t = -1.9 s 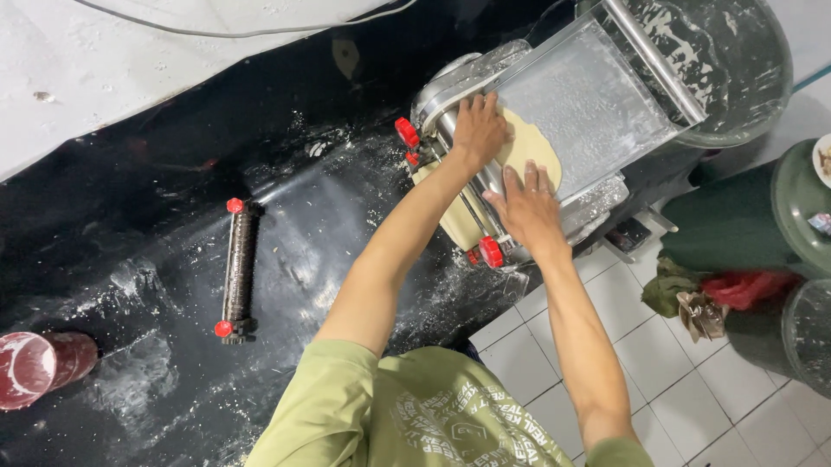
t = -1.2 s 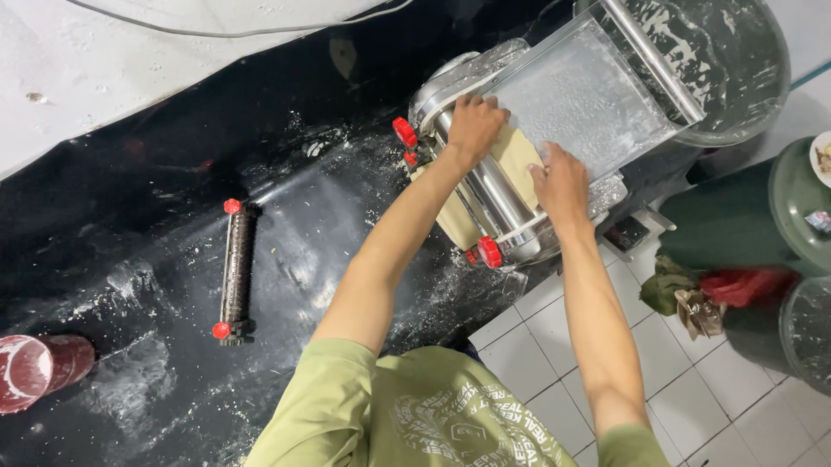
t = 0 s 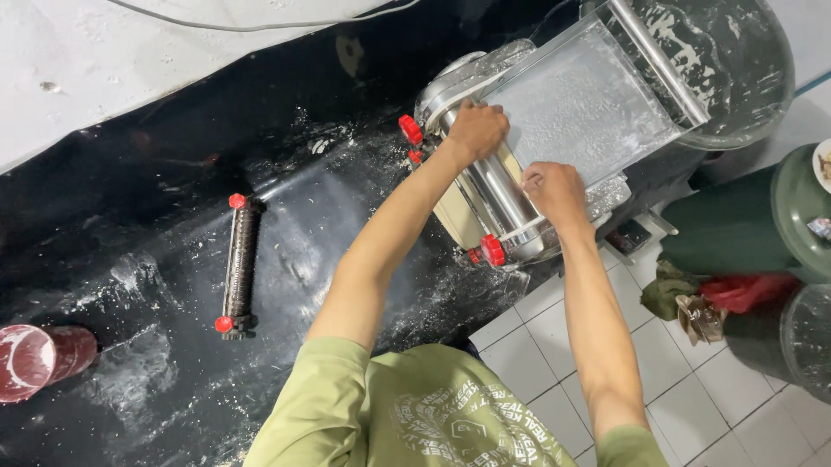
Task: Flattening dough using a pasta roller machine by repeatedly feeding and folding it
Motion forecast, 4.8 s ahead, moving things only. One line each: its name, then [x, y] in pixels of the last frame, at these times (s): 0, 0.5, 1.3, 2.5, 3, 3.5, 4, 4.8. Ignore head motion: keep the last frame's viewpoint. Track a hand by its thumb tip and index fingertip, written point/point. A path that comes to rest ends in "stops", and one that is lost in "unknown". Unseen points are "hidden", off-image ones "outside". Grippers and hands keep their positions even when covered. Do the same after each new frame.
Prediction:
pale yellow dough sheet: [460, 211] [453, 218] [437, 195] [401, 234] [358, 283] [348, 287] [350, 287] [371, 281]
left hand: [500, 138]/[500, 139] [477, 159]/[465, 152] [449, 207]/[417, 202] [398, 247]/[390, 245] [359, 285]/[355, 278] [350, 281]/[343, 286] [351, 287]/[343, 283] [321, 295]/[313, 259]
right hand: [526, 188]/[521, 184] [491, 191]/[490, 188] [436, 235]/[448, 209] [389, 261]/[396, 245] [352, 294]/[374, 274] [334, 297]/[350, 278] [363, 294]/[366, 269] [425, 258]/[426, 248]

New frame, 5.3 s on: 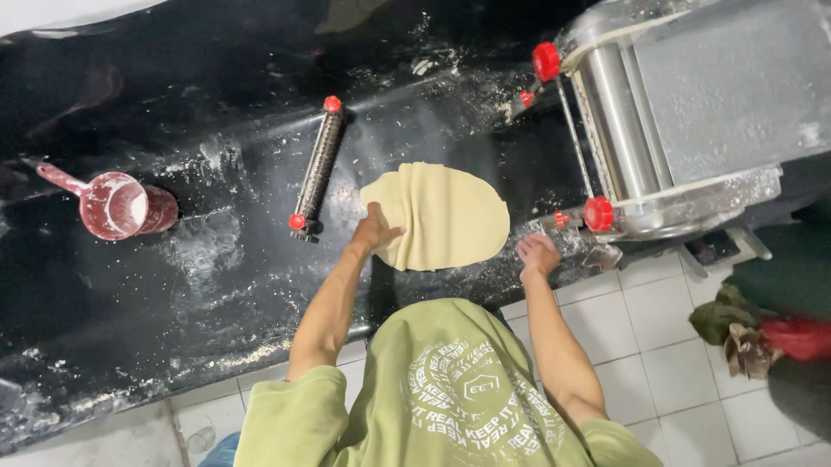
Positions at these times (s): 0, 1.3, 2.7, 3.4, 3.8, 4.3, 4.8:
pale yellow dough sheet: [436, 217] [437, 221] [434, 225] [474, 198] [444, 224] [426, 231] [432, 226]
left hand: [411, 234]/[383, 210] [396, 224]/[388, 215] [352, 275]/[341, 264] [342, 280]/[332, 270] [360, 250]/[352, 246] [377, 242]/[366, 236] [399, 219]/[390, 223]
right hand: [535, 241]/[532, 233] [491, 240]/[511, 236] [507, 195]/[540, 180] [597, 152]/[633, 120] [527, 186]/[533, 154] [441, 240]/[440, 223] [412, 269]/[414, 256]

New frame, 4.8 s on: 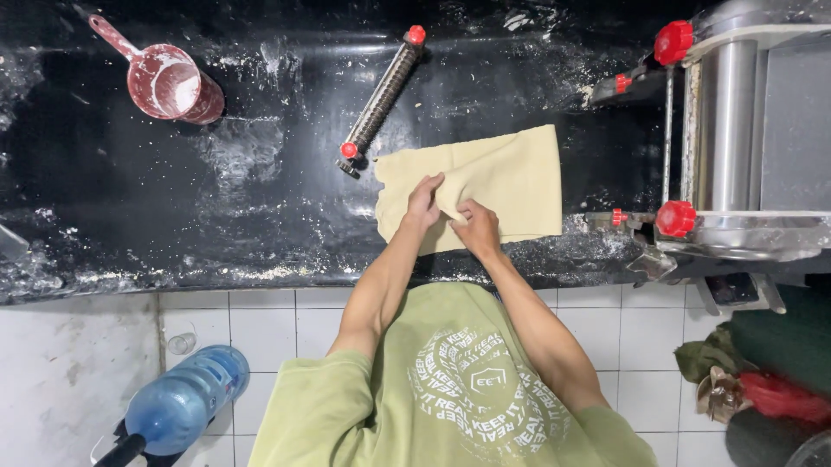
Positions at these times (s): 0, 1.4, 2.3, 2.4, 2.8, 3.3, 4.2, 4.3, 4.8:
pale yellow dough sheet: [478, 187] [460, 193] stops
left hand: [444, 172]/[430, 175] [406, 223]/[398, 220] [400, 199]/[392, 200] [395, 193]/[390, 188] [403, 182]/[374, 161] [409, 163]/[387, 148] [413, 194]/[399, 159] [425, 187]/[399, 155] [427, 206]/[409, 175]
right hand: [450, 224]/[455, 211] [433, 232]/[429, 225] [454, 240]/[450, 232] [471, 238]/[468, 231] [491, 239]/[489, 234] stops

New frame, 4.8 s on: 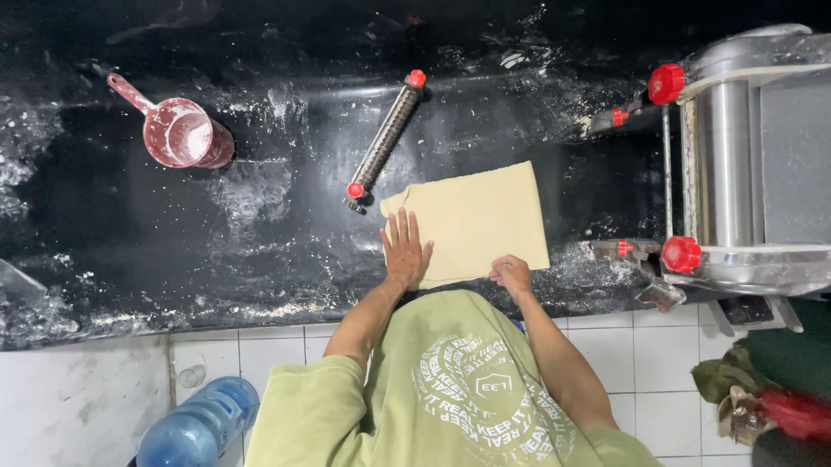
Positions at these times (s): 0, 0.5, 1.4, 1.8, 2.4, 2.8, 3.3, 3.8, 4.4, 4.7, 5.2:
left hand: [431, 244]/[412, 214] [439, 219]/[416, 187] [429, 230]/[415, 196] [428, 238]/[409, 203] [414, 249]/[406, 211] [403, 292]/[399, 281] [407, 288]/[401, 279] [412, 287]/[410, 282] [411, 281]/[407, 283] [429, 293]/[413, 283] [427, 281]/[411, 280]

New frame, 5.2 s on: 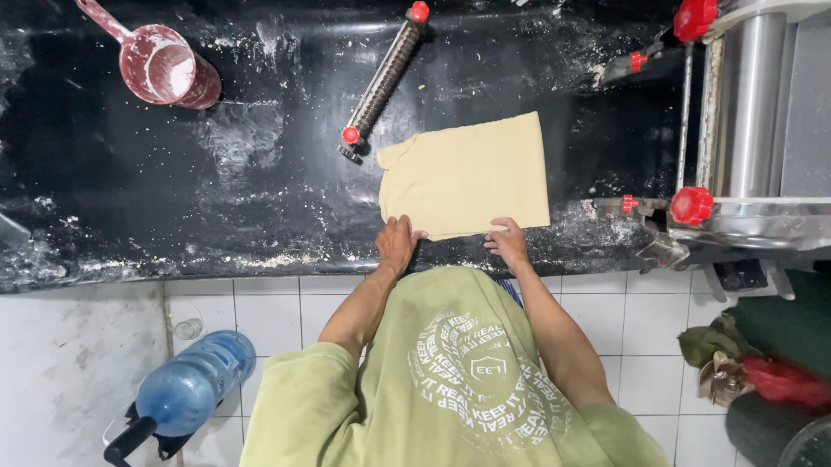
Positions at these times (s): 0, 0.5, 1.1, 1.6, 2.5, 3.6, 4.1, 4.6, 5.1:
pale yellow dough sheet: [465, 176] [465, 178] [465, 176] [465, 175] [494, 186] stops
left hand: [425, 234]/[408, 233] [414, 235]/[402, 229] [399, 232]/[388, 223] [397, 206]/[379, 198] [409, 189]/[391, 173] [697, 34]/outside outside/[680, 26] outside/[690, 32] [545, 120]/[534, 119]
right hand: [491, 233]/[493, 221] [491, 233]/[492, 222] [492, 231]/[493, 221] [492, 229]/[493, 219] [628, 248]/[625, 247] [719, 216]/[699, 187] [724, 191]/[688, 199] [617, 243]/[612, 241] [692, 236]/[674, 225]

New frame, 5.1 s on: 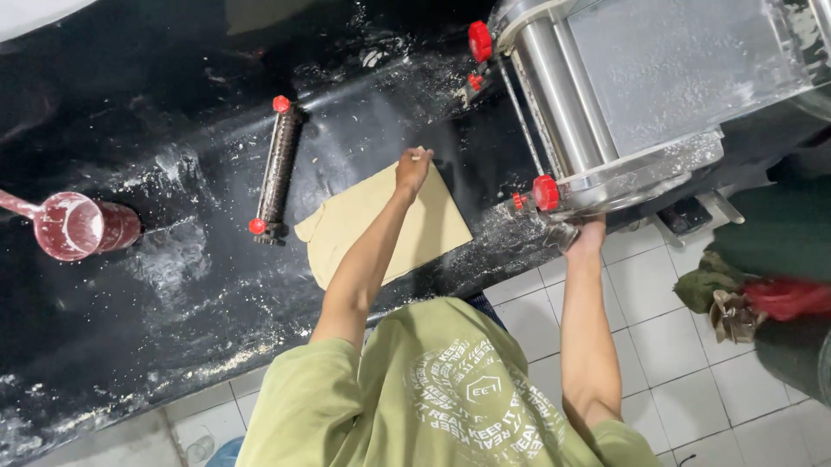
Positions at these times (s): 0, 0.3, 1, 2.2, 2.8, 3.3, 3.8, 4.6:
pale yellow dough sheet: [390, 226] [390, 226] [372, 229] [374, 216] [691, 50] outside [736, 17] [738, 25]
left hand: [429, 151]/[422, 152] [381, 207]/[364, 195] [331, 258]/[322, 260] [347, 243]/[325, 211] [537, 112]/[504, 61] [629, 88]/[581, 50] [601, 106]/[597, 34] [584, 92]/[578, 53]
right hand: [592, 209]/[577, 203] [592, 203]/[576, 196] [440, 210]/[458, 195] [420, 192]/[421, 160] outside unknown

